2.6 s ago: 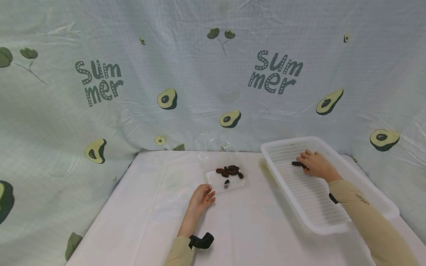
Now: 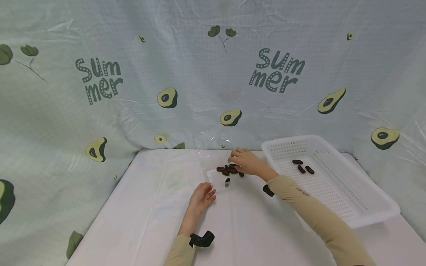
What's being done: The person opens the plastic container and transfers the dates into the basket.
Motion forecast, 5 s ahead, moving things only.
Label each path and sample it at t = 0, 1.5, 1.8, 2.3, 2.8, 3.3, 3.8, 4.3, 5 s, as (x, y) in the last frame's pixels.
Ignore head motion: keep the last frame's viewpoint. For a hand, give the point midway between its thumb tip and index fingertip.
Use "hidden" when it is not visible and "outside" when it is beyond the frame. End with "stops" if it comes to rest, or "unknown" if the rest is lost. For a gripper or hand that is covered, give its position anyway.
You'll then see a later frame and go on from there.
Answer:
reddish brown date: (220, 169) (219, 170) (220, 172) (219, 170) (222, 164) (226, 160) (252, 156) (282, 156) (308, 150)
right hand: (229, 165) (216, 171) (216, 173) (216, 171) (220, 165) (225, 160) (249, 156) (277, 156) (304, 149)

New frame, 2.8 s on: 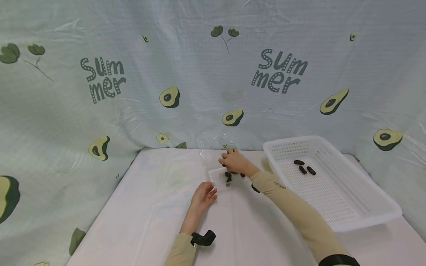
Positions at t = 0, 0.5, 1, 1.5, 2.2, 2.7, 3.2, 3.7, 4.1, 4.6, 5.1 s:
reddish brown date: (224, 164) (228, 160) (254, 156) (284, 156) (310, 150) (313, 156) (312, 167) stops
right hand: (221, 165) (226, 160) (251, 156) (279, 156) (305, 150) (309, 156) (307, 157) (297, 155) (282, 153) (259, 154) (232, 159)

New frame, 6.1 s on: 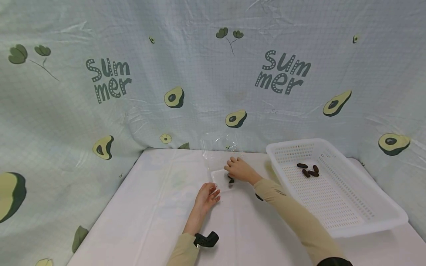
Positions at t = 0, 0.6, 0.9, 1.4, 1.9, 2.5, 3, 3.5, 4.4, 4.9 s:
dark brown date: (230, 176) (230, 176) (230, 175) (231, 173) (231, 171) (245, 164) (267, 159) (294, 153) (297, 161) (298, 164)
right hand: (226, 172) (225, 176) (225, 175) (224, 172) (228, 169) (243, 163) (265, 160) (291, 154) (295, 162) (295, 164)

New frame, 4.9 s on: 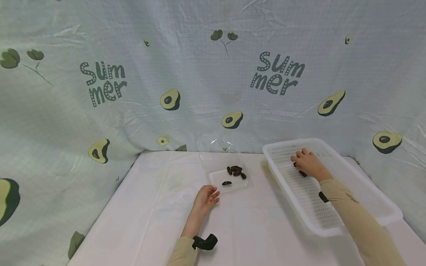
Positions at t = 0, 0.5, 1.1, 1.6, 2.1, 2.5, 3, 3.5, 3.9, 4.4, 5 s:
left hand: (211, 187) (211, 186) (211, 187) (206, 184) (216, 172) (223, 174) stops
right hand: (292, 163) (292, 160) (280, 154) (253, 159) (235, 165) (229, 169) (224, 171) (225, 174) (223, 177) (223, 176) (230, 170)

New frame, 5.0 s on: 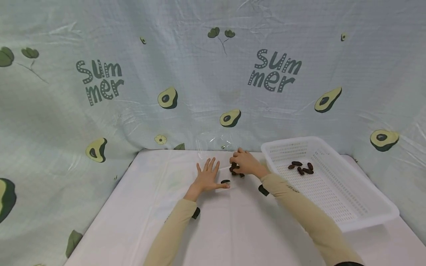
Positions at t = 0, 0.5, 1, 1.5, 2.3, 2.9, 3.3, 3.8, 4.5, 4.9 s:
dark brown date: (234, 164) (249, 158) (285, 156) (302, 150) (306, 157) (305, 163) stops
right hand: (230, 167) (245, 161) (280, 157) (298, 151) (301, 157) (302, 158) (292, 155) (271, 151) (236, 161) (229, 170)

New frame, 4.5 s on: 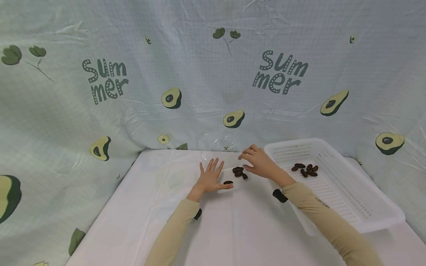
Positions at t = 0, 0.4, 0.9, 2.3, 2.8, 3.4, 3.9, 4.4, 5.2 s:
dark brown date: (228, 183) (228, 183) (228, 183) (231, 178) (231, 174) (250, 166) (269, 159) (298, 152) (306, 154)
right hand: (238, 163) (230, 172) (227, 180) (227, 181) (228, 174) (237, 166) (266, 159) (296, 152) (304, 153)

